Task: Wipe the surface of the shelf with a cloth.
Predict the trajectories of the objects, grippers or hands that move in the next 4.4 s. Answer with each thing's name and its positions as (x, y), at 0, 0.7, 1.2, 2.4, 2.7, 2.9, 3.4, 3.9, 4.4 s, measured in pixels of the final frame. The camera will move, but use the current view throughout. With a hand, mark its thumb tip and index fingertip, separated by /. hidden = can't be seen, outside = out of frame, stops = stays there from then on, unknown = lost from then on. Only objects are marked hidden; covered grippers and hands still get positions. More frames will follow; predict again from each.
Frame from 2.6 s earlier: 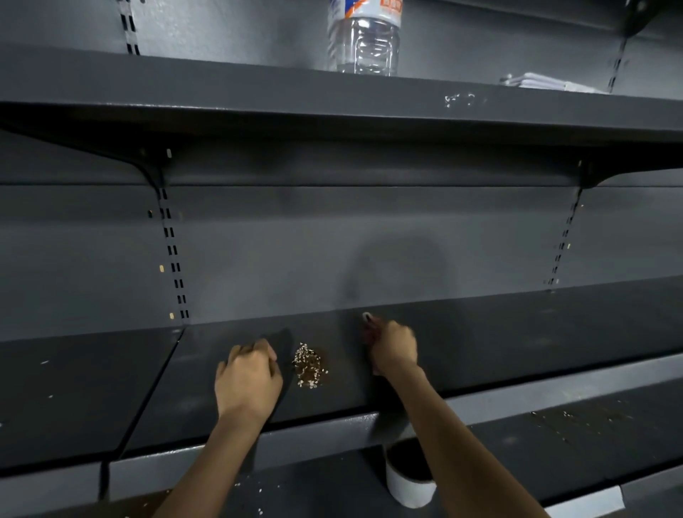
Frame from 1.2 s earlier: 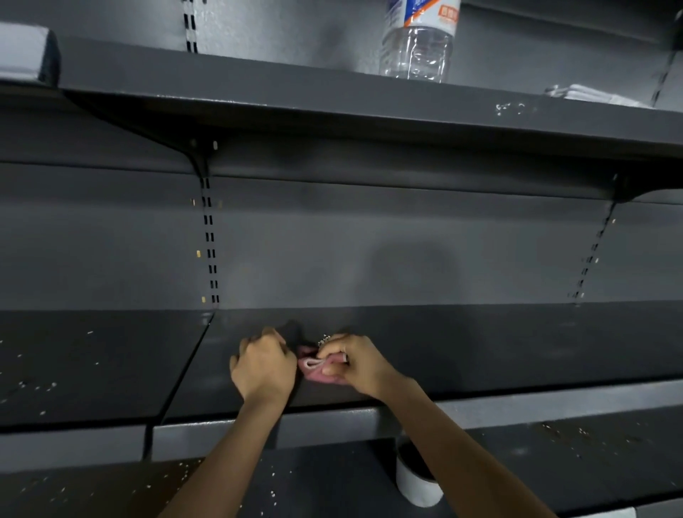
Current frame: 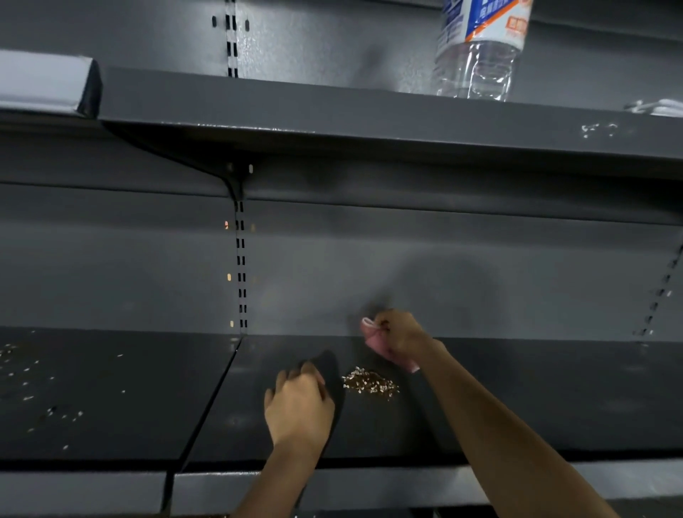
pink cloth with white trim: (382, 343) (403, 346) (403, 372) (347, 343) (325, 347) (307, 367) (361, 368) (327, 381) (343, 359)
left hand: (317, 383)/(321, 370) (316, 385)/(323, 375) (313, 383)/(318, 375) (227, 380)/(242, 373) (228, 381)/(241, 373) (225, 384)/(239, 375) (220, 383)/(234, 377) (162, 381)/(176, 374) (167, 383)/(181, 377)
right hand: (380, 331)/(376, 341) (404, 333)/(399, 336) (404, 363)/(402, 354) (356, 340)/(349, 332) (327, 350)/(325, 345) (320, 355)/(301, 360) (367, 358)/(354, 356) (330, 374)/(337, 364) (347, 350)/(346, 360)

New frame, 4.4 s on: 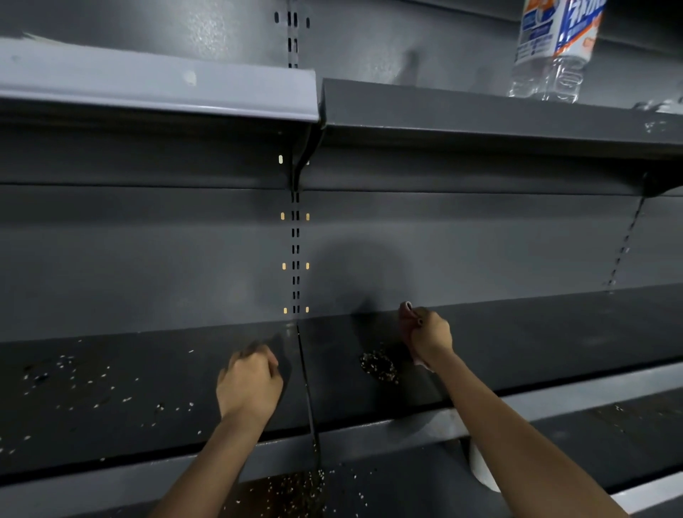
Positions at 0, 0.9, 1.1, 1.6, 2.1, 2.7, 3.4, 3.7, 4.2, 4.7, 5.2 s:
pink cloth with white trim: (409, 327) (397, 351) (334, 351) (287, 338) (277, 372) (323, 369) (277, 422) (245, 423) (255, 374) (344, 328) (319, 319)
left hand: (267, 366)/(276, 359) (269, 366)/(281, 359) (257, 365)/(269, 353) (232, 362)/(244, 348) (233, 365)/(246, 351) (200, 392)/(211, 382) (195, 389)/(208, 386) (191, 390)/(206, 387) (207, 359)/(221, 355) (269, 328)/(277, 326) (275, 330)/(281, 326)
right hand: (413, 318)/(410, 328) (401, 350)/(398, 334) (338, 350)/(336, 339) (294, 327)/(279, 328) (271, 359)/(269, 360) (324, 364)/(324, 367) (296, 410)/(270, 413) (261, 424)/(239, 414) (267, 372)/(253, 367) (345, 304)/(343, 322) (332, 322)/(336, 307)

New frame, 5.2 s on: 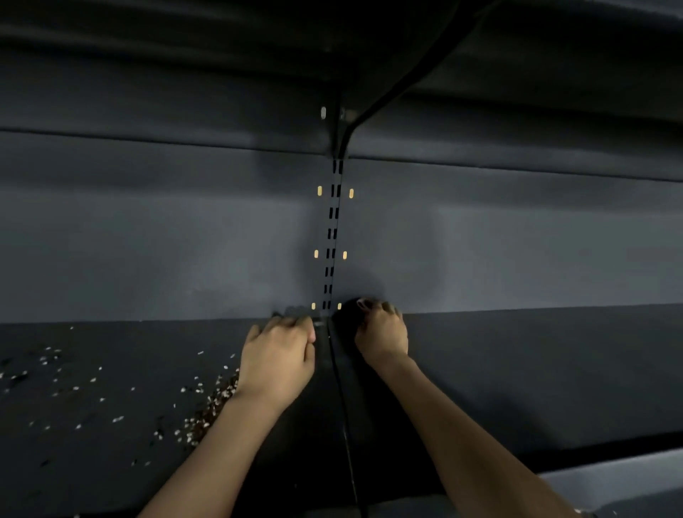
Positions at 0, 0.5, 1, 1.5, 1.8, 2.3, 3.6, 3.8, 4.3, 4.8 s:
pink cloth with white trim: (353, 318) (348, 318) (343, 318) (334, 320) (299, 343) (301, 360) (262, 452) (291, 503) (189, 453) (137, 468)
left hand: (304, 337)/(312, 332) (290, 337)/(297, 336) (288, 334)/(295, 334) (274, 334)/(284, 333) (251, 342)/(258, 338) (205, 376)/(209, 367) (93, 439)/(97, 424) (106, 440)/(104, 422) (98, 435)/(103, 410) (60, 430)/(78, 420)
right hand: (369, 324)/(374, 305) (360, 324)/(341, 305) (352, 327)/(338, 313) (341, 327)/(327, 314) (311, 361)/(284, 340) (320, 378)/(289, 354) (264, 441)/(239, 415) (278, 497)/(243, 507) (169, 446)/(163, 421) (123, 476)/(120, 454)

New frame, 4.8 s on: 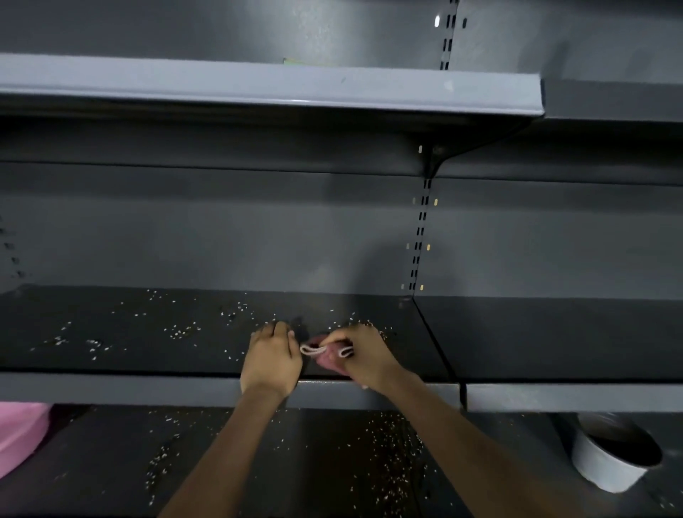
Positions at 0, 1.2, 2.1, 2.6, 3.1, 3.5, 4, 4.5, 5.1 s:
pink cloth with white trim: (329, 354) (403, 323) (387, 313) (325, 317) (321, 304) (340, 311) (363, 339) (313, 324) (322, 357)
left hand: (286, 331)/(286, 332) (288, 341)/(283, 330) (286, 328)/(277, 320) (280, 327)/(275, 319) (277, 330)/(279, 321) (272, 331)/(275, 324) (234, 335)/(237, 330) (232, 329)/(238, 326) (234, 327)/(239, 325)
right hand: (324, 355)/(318, 346) (404, 306)/(404, 296) (389, 308)/(393, 296) (323, 320)/(314, 310) (315, 307)/(314, 301) (343, 304)/(330, 300) (359, 345)/(374, 321) (318, 312)/(321, 307) (333, 359)/(312, 355)

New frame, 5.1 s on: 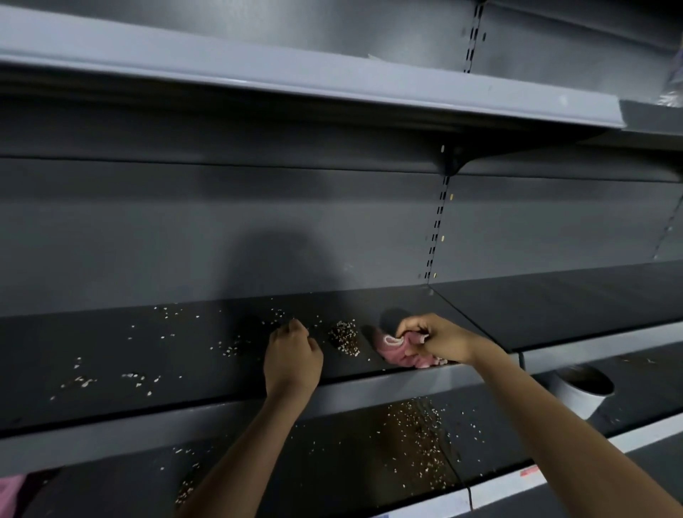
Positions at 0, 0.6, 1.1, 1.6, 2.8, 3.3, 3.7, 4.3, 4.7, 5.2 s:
pink cloth with white trim: (403, 349) (399, 340) (377, 333) (351, 331) (359, 317) (341, 351) (306, 357) (312, 363) (319, 337) (314, 316)
left hand: (305, 333)/(305, 330) (304, 334)/(306, 332) (302, 334)/(304, 332) (302, 335)/(301, 329) (264, 350)/(262, 345) (263, 356)/(261, 347) (256, 349)/(257, 344) (249, 343)/(250, 333) stops
right hand: (412, 349)/(396, 348) (409, 336)/(392, 332) (393, 330)/(367, 327) (355, 335)/(342, 322) (354, 312)/(345, 309) (344, 355)/(331, 354) (314, 364)/(299, 357) (308, 373)/(297, 361) (316, 329)/(304, 318) (312, 309)/(310, 302)

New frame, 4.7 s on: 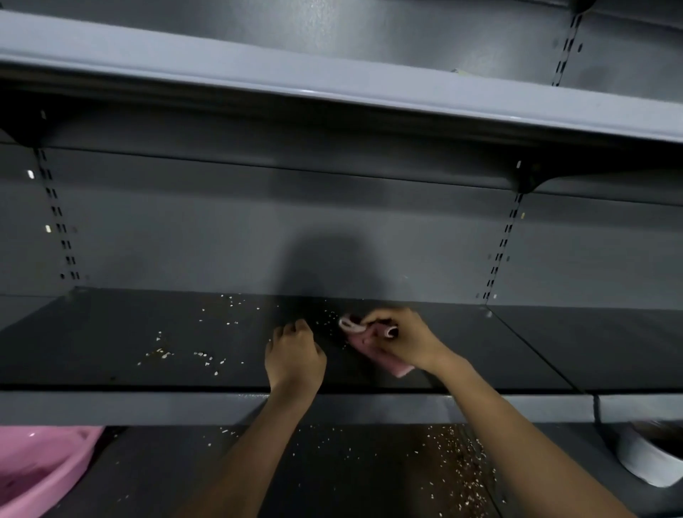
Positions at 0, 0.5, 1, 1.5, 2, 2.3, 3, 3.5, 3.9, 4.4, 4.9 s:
pink cloth with white trim: (374, 345) (370, 323) (408, 329) (407, 337) (415, 341) (373, 333) (400, 337) (418, 327) (373, 323) (404, 306) (367, 295)
left hand: (306, 339)/(308, 330) (304, 343)/(306, 332) (307, 340)/(308, 332) (306, 341)/(308, 330) (308, 340)/(310, 330) (307, 339)/(309, 329) (309, 338)/(312, 328) (311, 336)/(314, 327) (283, 324)/(282, 314) (275, 305)/(276, 298) (269, 312)/(270, 304)
right hand: (371, 336)/(361, 324) (368, 316)/(367, 309) (412, 319)/(407, 318) (409, 325)/(406, 325) (428, 331)/(428, 326) (380, 328)/(383, 306) (418, 331)/(407, 321) (432, 321)/(429, 318) (378, 340)/(373, 305) (406, 294)/(409, 303) (369, 291)/(366, 291)

